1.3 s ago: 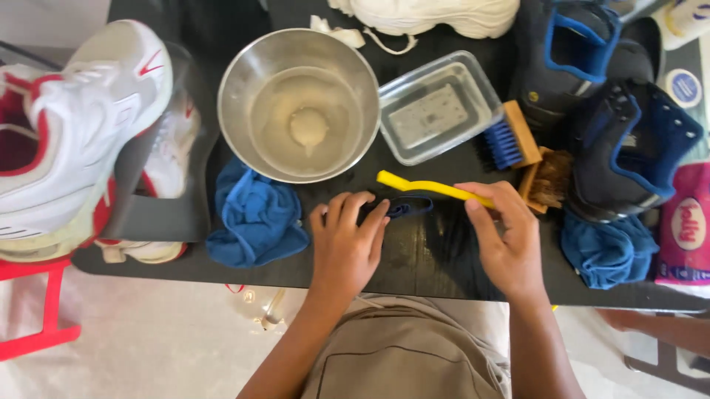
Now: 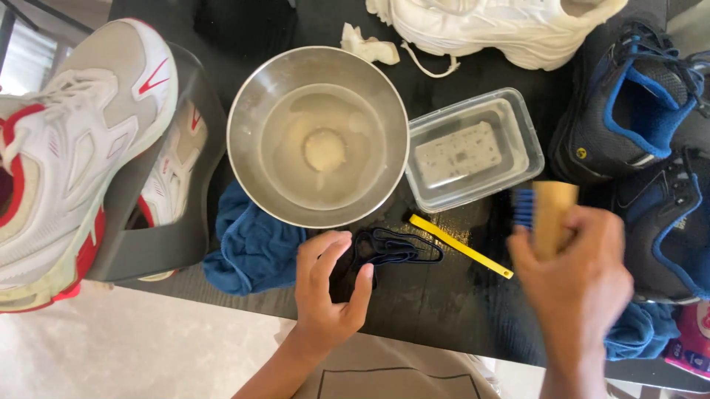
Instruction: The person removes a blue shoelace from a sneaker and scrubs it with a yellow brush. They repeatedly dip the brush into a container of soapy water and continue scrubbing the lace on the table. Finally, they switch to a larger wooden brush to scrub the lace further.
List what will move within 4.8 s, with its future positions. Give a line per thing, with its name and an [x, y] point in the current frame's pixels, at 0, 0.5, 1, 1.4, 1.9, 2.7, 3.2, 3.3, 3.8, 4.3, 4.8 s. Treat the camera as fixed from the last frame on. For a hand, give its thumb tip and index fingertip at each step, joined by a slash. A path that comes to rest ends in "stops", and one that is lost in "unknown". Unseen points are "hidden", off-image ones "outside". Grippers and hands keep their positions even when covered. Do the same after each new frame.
wooden brush with blue bristles: [544, 216] [338, 155] [324, 151] [428, 131] [502, 160] [522, 156] [549, 192] [525, 224] [475, 321] [455, 282] [433, 296]
dark blue shoelace: [390, 247] [390, 247] [390, 247] [390, 247] [390, 247] [390, 247] [400, 252] [400, 253] [396, 261] stops
left hand: [366, 265]/[353, 245] [356, 266]/[342, 235] [362, 269]/[360, 247] [397, 269]/[405, 244] [439, 245]/[447, 220] [412, 285]/[416, 261] [392, 284]/[403, 274] [397, 294]/[399, 274] [400, 301]/[401, 267] [396, 288]/[390, 297] [394, 285]/[386, 295]
right hand: [516, 238]/[562, 227] [344, 178]/[359, 107] [328, 186]/[312, 124] [400, 167]/[419, 94] [496, 181]/[492, 138] [506, 178]/[523, 132] [551, 214]/[566, 148] [540, 249]/[535, 172] [501, 327]/[471, 281] [416, 291]/[447, 267] [403, 307]/[426, 285]

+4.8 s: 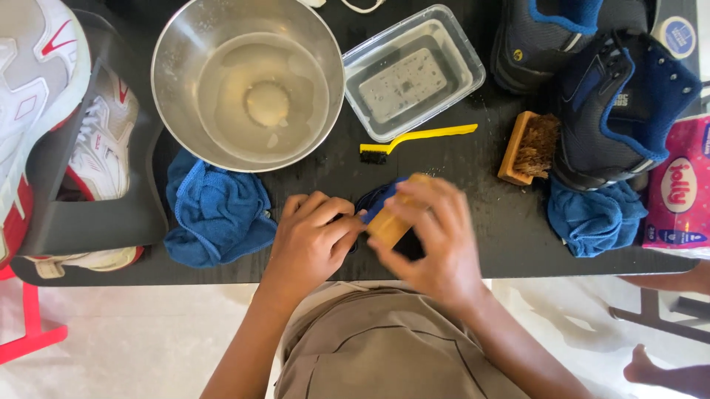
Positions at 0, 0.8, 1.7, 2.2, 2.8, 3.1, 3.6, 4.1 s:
wooden brush with blue bristles: [396, 209] [416, 195] [504, 191] [498, 190] [481, 201] [455, 206] [438, 195] [470, 171]
dark blue shoelace: [366, 205] [366, 203] [381, 222] [380, 206] [401, 190] [395, 199] [390, 199] [394, 204]
left hand: [361, 215]/[356, 230] [366, 220]/[363, 230] [380, 219]/[390, 209] [379, 283]/[370, 251] [392, 185]/[398, 184] [406, 238]/[393, 205] [393, 228]/[395, 223] [391, 228]/[393, 229]
right hand: [375, 236]/[389, 204] [389, 226]/[399, 200] [506, 214]/[512, 176] [508, 208]/[508, 178] [489, 223]/[491, 185] [441, 240]/[462, 201] [408, 230]/[436, 200] [434, 197]/[463, 187]

